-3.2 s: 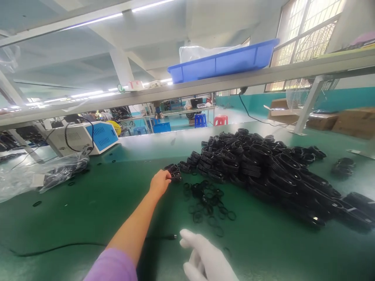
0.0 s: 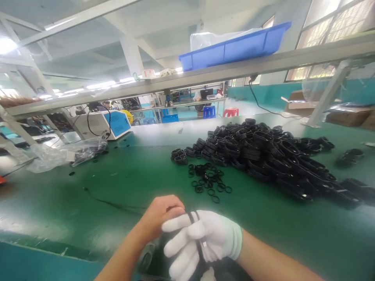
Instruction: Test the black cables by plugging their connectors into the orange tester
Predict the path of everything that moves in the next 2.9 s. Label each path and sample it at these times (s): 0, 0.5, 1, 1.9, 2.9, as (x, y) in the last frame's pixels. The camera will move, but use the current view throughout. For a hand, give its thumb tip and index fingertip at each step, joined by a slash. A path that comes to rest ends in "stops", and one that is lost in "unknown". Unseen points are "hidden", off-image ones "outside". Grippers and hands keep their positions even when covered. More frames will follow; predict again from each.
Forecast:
long black cable: (196, 234) (197, 215) (195, 214) (189, 231) (188, 249)
left hand: (180, 209)/(180, 218) (184, 237)/(185, 249) (167, 224)/(173, 223) (171, 227)/(181, 233) (174, 218)/(179, 226)
right hand: (193, 232)/(167, 225) (188, 210)/(178, 200) (191, 206)/(180, 198) (184, 226)/(175, 220) (181, 244)/(170, 251)

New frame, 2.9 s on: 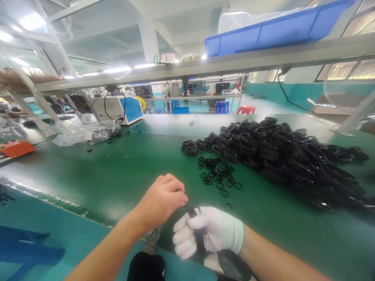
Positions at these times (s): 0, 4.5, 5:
long black cable: (197, 230) (183, 225) (178, 269)
right hand: (190, 225)/(179, 230) (177, 214)/(168, 203) (165, 280)/(151, 278)

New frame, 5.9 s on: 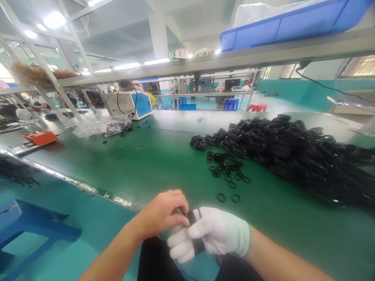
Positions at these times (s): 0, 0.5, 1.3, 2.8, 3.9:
long black cable: (196, 230) (200, 223) (205, 214) (197, 197) (195, 211)
left hand: (187, 219)/(184, 218) (194, 208)/(191, 208) (194, 210)/(203, 203) (186, 195)/(192, 187) (190, 204)/(202, 203)
right hand: (192, 237)/(176, 235) (202, 222)/(187, 227) (207, 232)/(197, 248) (194, 210)/(185, 205) (190, 223)/(186, 229)

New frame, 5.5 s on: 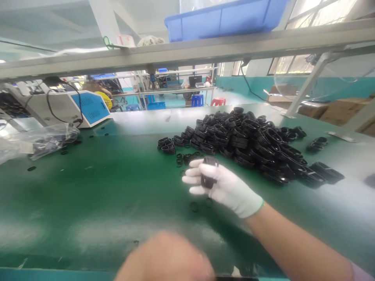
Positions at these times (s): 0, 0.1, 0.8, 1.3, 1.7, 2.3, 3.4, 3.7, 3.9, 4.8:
long black cable: (209, 173) (214, 168) (195, 191) (188, 213) (185, 206) (181, 217) (190, 208) (185, 218) (182, 215) (175, 209)
black rubber band: (194, 207) (194, 207) (181, 207) (175, 231) (173, 215) (185, 233) hidden hidden hidden hidden
right hand: (200, 167)/(195, 165) (205, 163)/(199, 161) (184, 198)/(185, 190) (189, 245)/(182, 233) (180, 225)/(174, 193) (180, 242)/(170, 192) (188, 234)/(172, 206) (185, 247)/(188, 242) (187, 207)/(170, 215) (176, 222)/(168, 207)

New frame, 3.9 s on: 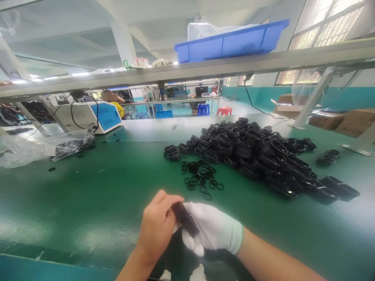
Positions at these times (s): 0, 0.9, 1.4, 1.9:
long black cable: (185, 219) (179, 213) (179, 216) (183, 213)
left hand: (170, 208)/(184, 204) (170, 209)/(181, 201) (169, 208)/(181, 205) (171, 203)/(179, 198)
right hand: (190, 211)/(174, 218) (179, 223)/(172, 210) (177, 233)/(171, 213) (185, 203)/(172, 215)

